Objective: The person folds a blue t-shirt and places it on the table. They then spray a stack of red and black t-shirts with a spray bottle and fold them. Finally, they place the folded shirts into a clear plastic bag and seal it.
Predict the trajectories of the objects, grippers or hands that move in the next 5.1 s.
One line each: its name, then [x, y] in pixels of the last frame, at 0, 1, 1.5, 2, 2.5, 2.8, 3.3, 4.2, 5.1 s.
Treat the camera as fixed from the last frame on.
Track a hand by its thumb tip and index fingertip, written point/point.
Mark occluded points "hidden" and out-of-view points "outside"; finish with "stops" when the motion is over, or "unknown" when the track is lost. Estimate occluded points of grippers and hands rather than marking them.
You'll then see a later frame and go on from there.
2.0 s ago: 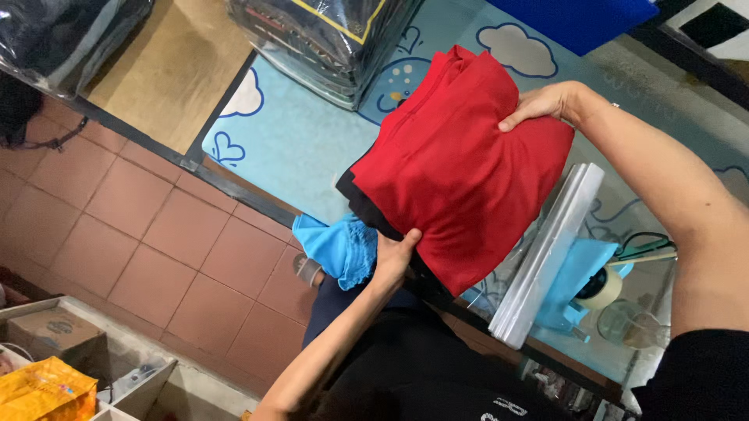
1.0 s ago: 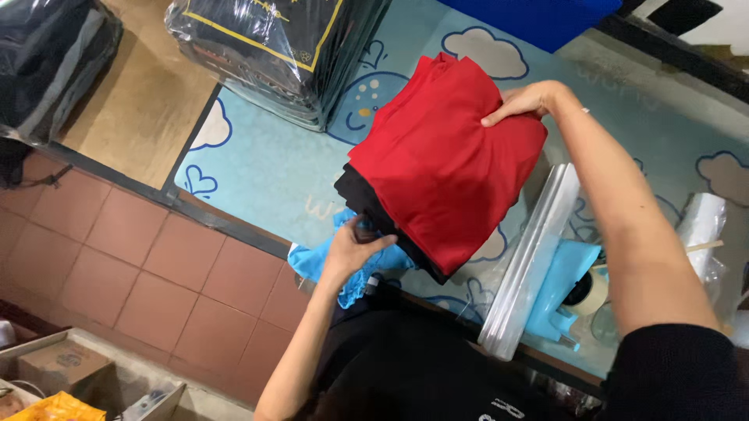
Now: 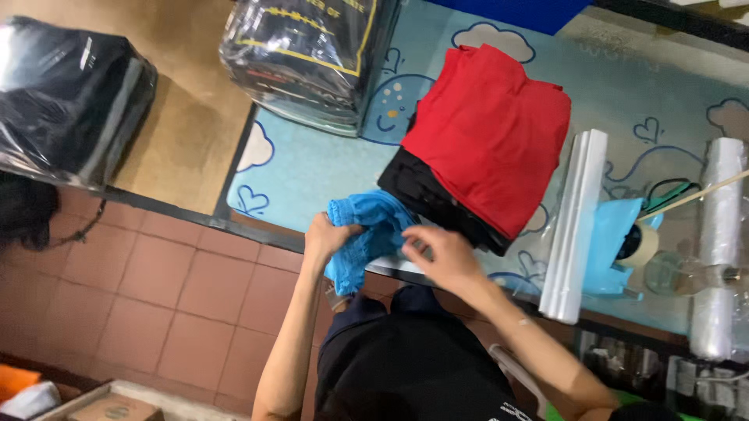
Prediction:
stack of folded red and black clothes: [482, 146] [484, 147] [478, 144] [472, 141] [479, 140] [483, 144] [513, 168] [515, 163] [521, 169]
light blue garment: [365, 234] [309, 176] stops
stack of bagged dark shirts with yellow print: [310, 56] [310, 56] [310, 56] [310, 56] [310, 56] [310, 56] [310, 56] [310, 56] [295, 14]
left hand: [363, 238]/[347, 234] [405, 139]/[397, 149] [412, 173]/[407, 179] [413, 154]/[418, 163] [474, 94]/[457, 58] [486, 141]/[457, 94] [528, 181]/[480, 124] [490, 186]/[496, 152] outside
right hand: [406, 253]/[403, 243] [517, 243]/[499, 243] [513, 208]/[501, 208] [503, 210]/[492, 216] [502, 214]/[493, 219] [508, 216]/[498, 217] [546, 242]/[540, 230] [539, 174]/[545, 152] [350, 18]/[373, 26]

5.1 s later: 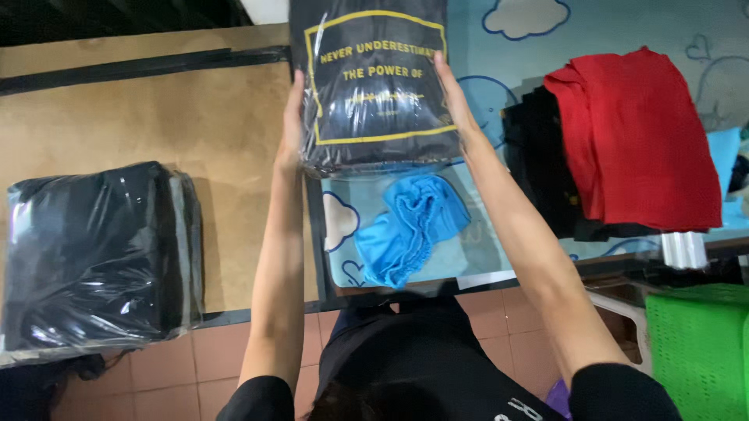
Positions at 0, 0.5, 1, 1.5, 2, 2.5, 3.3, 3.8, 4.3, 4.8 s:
light blue garment: [410, 228] [410, 228] [410, 228] [414, 224] [406, 212] [412, 218] [390, 181] outside [424, 87] [423, 90]
stack of bagged dark shirts with yellow print: [377, 80] [281, 125] [214, 168] [218, 172] stops
left hand: [303, 79]/[338, 72] [193, 136]/[226, 129] [165, 189]/[189, 202] [405, 244]/[389, 239] [384, 265]/[383, 243] [425, 224]/[412, 197] [323, 181]/[294, 165] outside [385, 197]/[397, 175] [470, 129]/[468, 120]
right hand: [439, 62]/[435, 52] [331, 106]/[352, 94] [261, 182]/[285, 153] [446, 212]/[404, 190] [431, 226]/[425, 197] [436, 241]/[424, 191] [510, 116]/[509, 107] outside [526, 76]/[518, 76] [511, 56]/[518, 36]

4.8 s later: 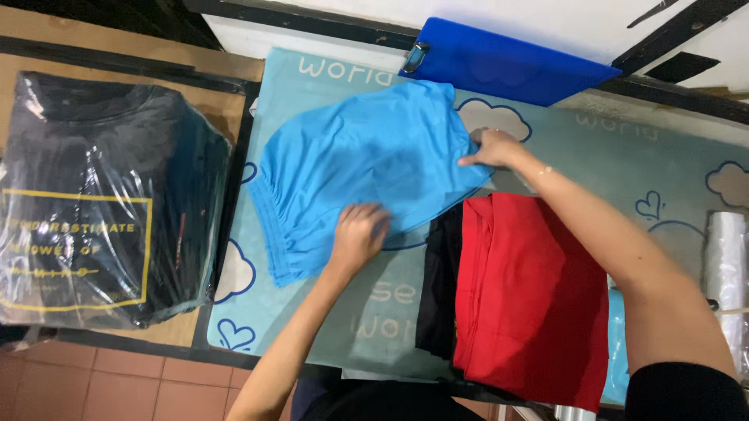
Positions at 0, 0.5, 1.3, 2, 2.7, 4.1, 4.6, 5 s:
light blue garment: [363, 173] [368, 180] [350, 182] [344, 183] [311, 209] [339, 267] [336, 269] [335, 276]
left hand: [390, 230]/[390, 220] [414, 111]/[416, 78] [434, 148]/[425, 174] [429, 185]/[420, 195] [309, 270]/[296, 260] [300, 321]/[261, 288] [361, 322]/[368, 289] [344, 272]/[334, 237]
right hand: [452, 169]/[469, 150] [451, 167]/[466, 162] [444, 152]/[454, 162] [403, 99]/[411, 98] [268, 152]/[268, 150] [391, 344]/[401, 337] [393, 350]/[395, 356] [350, 297]/[356, 269]

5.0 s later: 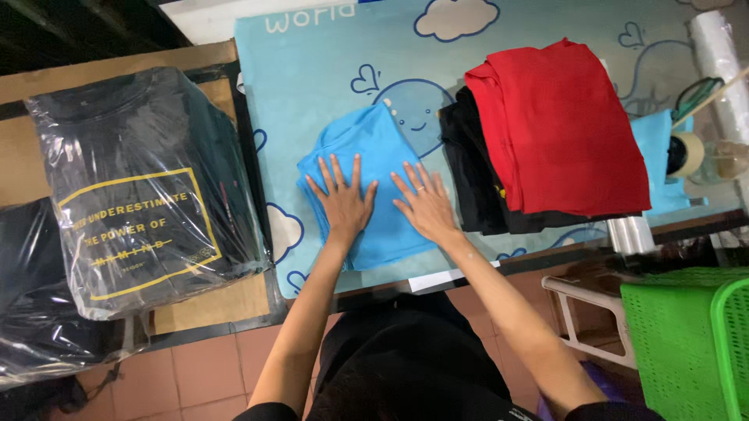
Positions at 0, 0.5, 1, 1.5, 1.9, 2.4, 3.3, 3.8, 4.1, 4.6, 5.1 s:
clear spray bottle: [723, 161] [723, 161] [723, 161] [723, 161] [723, 161] [723, 161] [612, 258] [621, 273] [626, 258] [647, 260] [633, 259]
left hand: [379, 186]/[359, 157] [353, 222]/[311, 213] [383, 218]/[348, 188] [599, 163]/[592, 117] [583, 174]/[576, 132] [633, 227]/[639, 184] [555, 246]/[567, 204] [619, 219]/[633, 194] [611, 222]/[616, 186] [614, 202]/[611, 195] [619, 219]/[619, 194]
right hand: [392, 204]/[389, 175] [421, 205]/[438, 208] [463, 235]/[474, 233] [583, 160]/[589, 124] [607, 172]/[616, 142] outside [634, 215]/[626, 208] [678, 215]/[650, 220] [691, 196]/[659, 200] [702, 200]/[664, 206] [678, 195]/[645, 195]

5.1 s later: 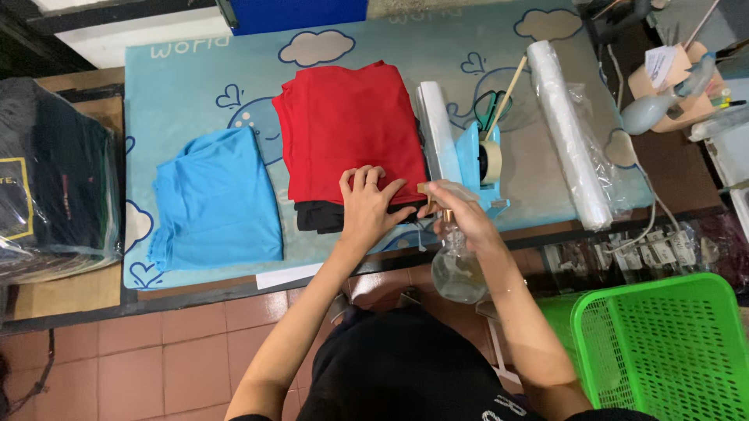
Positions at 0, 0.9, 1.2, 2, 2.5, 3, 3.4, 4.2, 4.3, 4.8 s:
clear spray bottle: [456, 260] [433, 248] [440, 268] [442, 260] [446, 250] [433, 251] [423, 259] [439, 271] [439, 272] [450, 266]
left hand: [407, 214]/[400, 190] [365, 154]/[364, 151] [407, 205]/[402, 187] [410, 199]/[403, 185] [412, 208]/[409, 182] [386, 166]/[373, 170] [386, 163]/[373, 168] [394, 182]/[383, 170] [400, 195]/[398, 180] [415, 232]/[408, 183]
right hand: [427, 186]/[423, 191] [420, 198]/[416, 209] [428, 201]/[421, 205] [441, 203]/[433, 207] [449, 173]/[427, 183] [429, 197]/[418, 208] [400, 225]/[401, 234] [446, 224]/[439, 224] [449, 216]/[432, 216] [439, 200]/[435, 213]

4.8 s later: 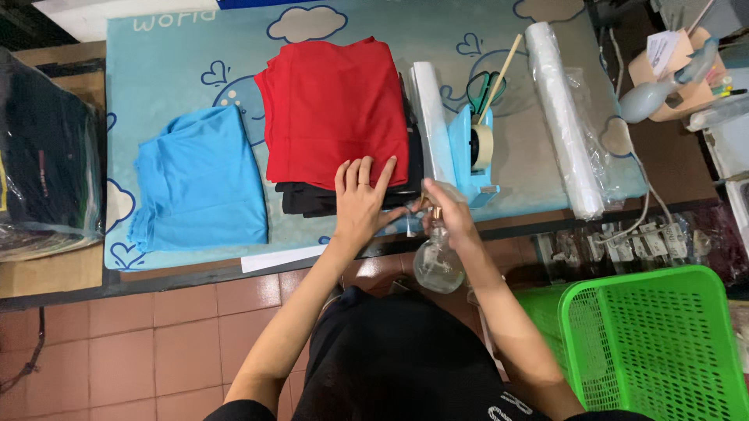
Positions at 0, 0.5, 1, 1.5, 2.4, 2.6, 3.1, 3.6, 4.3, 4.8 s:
clear spray bottle: [438, 253] [431, 250] [425, 255] [433, 255] [397, 245] [392, 249] [410, 260] [422, 255] [420, 247] [421, 253]
left hand: [401, 217]/[394, 165] [377, 187]/[381, 153] [372, 186]/[379, 159] [399, 211]/[386, 164] [372, 179]/[359, 144] [375, 186]/[366, 149] [372, 193]/[367, 153] [391, 203]/[387, 164] [369, 178]/[370, 144] [387, 182]/[376, 153]
right hand: [426, 184]/[422, 198] [428, 202]/[417, 210] [432, 192]/[420, 202] [422, 184]/[419, 194] [385, 198]/[382, 216] [358, 234]/[358, 215] [402, 222]/[400, 238] [424, 185]/[408, 208] [422, 198]/[409, 206] [428, 185]/[412, 205]

